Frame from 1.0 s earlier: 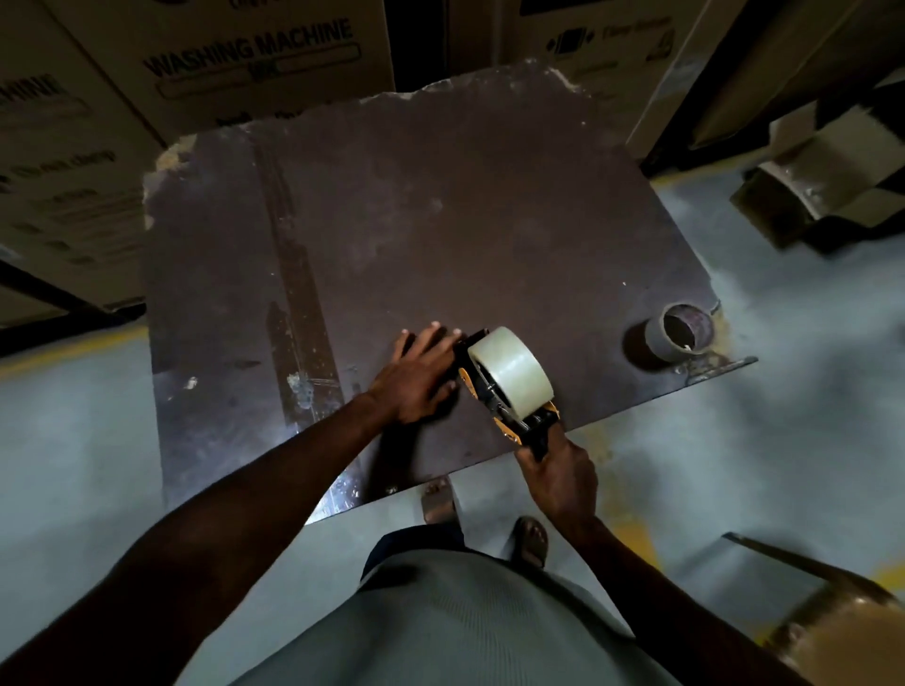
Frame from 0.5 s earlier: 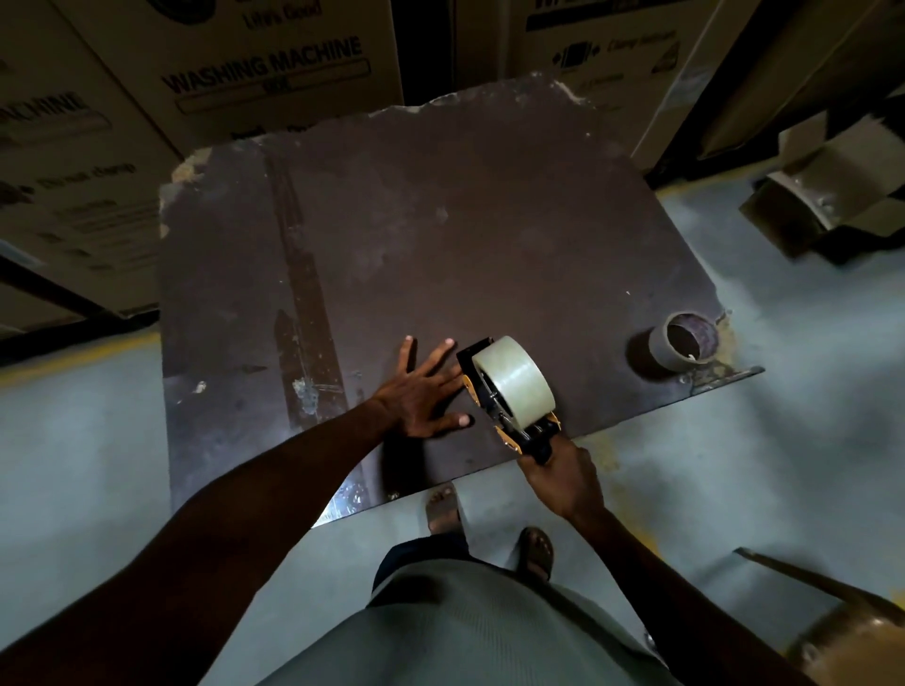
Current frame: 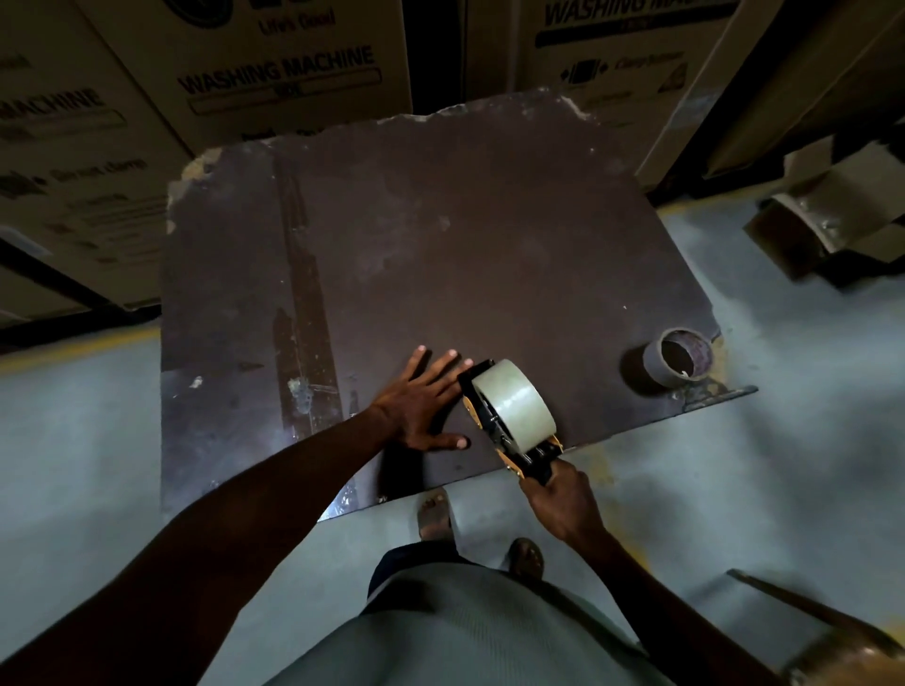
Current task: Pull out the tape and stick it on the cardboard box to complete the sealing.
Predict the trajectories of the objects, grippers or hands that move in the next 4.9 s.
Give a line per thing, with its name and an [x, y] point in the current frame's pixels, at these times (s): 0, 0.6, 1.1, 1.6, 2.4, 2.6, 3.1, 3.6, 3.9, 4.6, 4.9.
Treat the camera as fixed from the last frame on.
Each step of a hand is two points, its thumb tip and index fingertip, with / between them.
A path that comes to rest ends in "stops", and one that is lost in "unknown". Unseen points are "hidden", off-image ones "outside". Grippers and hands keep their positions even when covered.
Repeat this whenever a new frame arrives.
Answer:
orange and black tape dispenser with clear tape roll: [512, 419] [541, 453] [537, 456] [554, 482] [559, 494] [559, 495] [570, 514] [574, 507] [587, 496] [592, 409] [584, 336]
left hand: [466, 442]/[467, 374] [480, 452]/[474, 369] [493, 478]/[480, 377] [495, 478]/[481, 377] [495, 476]/[483, 376] [492, 476]/[482, 376] [493, 479]/[483, 378] [494, 478]/[482, 376] [494, 479]/[483, 377] [490, 474]/[483, 376] [508, 398]/[487, 366]
right hand: [525, 478]/[535, 478] [558, 517]/[569, 524] [546, 523]/[553, 529] [568, 553]/[576, 544] [567, 566]/[575, 557] [566, 566]/[575, 555] [574, 567]/[575, 566] [579, 582]/[581, 566] [590, 584]/[590, 577] [571, 490]/[585, 485] [577, 404]/[589, 403]

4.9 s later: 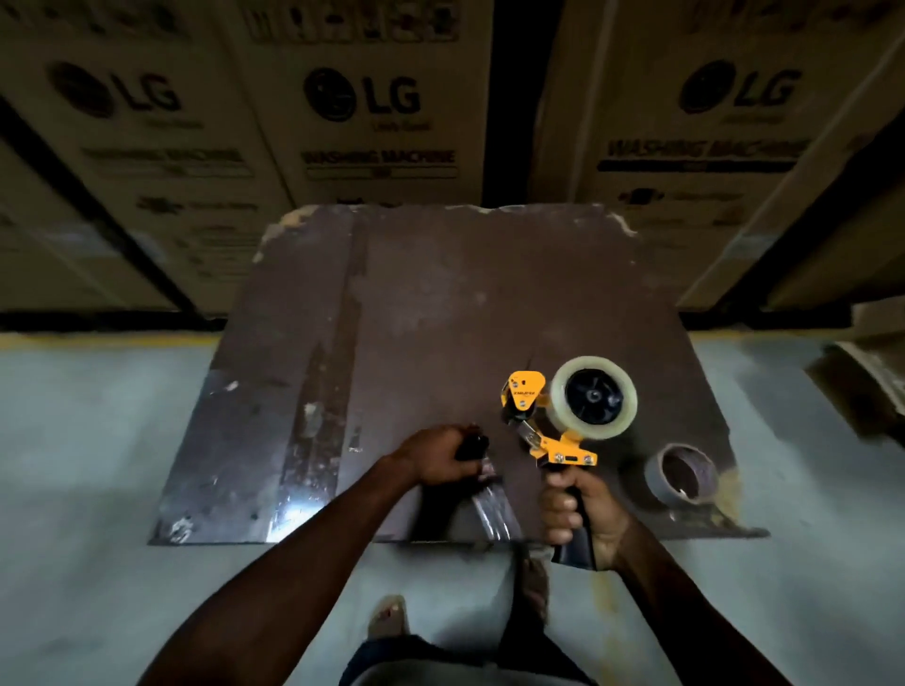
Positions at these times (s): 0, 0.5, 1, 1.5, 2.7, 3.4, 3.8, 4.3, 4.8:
orange and black tape dispenser with clear tape roll: [570, 423] [592, 344] [563, 333] [548, 340] [560, 341] [555, 340] [523, 340] [517, 350] [517, 354]
left hand: [493, 469]/[484, 435] [515, 346]/[512, 331] [487, 325]/[487, 320] [473, 317]/[473, 315] [489, 317]/[504, 326] [450, 321]/[461, 319] [447, 342]/[453, 337] [437, 352]/[441, 349] [451, 355]/[450, 349]
right hand: [550, 488]/[564, 491] [575, 403]/[590, 409] [559, 394]/[573, 398] [563, 406]/[571, 407] [570, 408]/[582, 411] [547, 394]/[559, 400] [506, 378]/[520, 382] [502, 392]/[512, 401] [513, 385]/[531, 404]

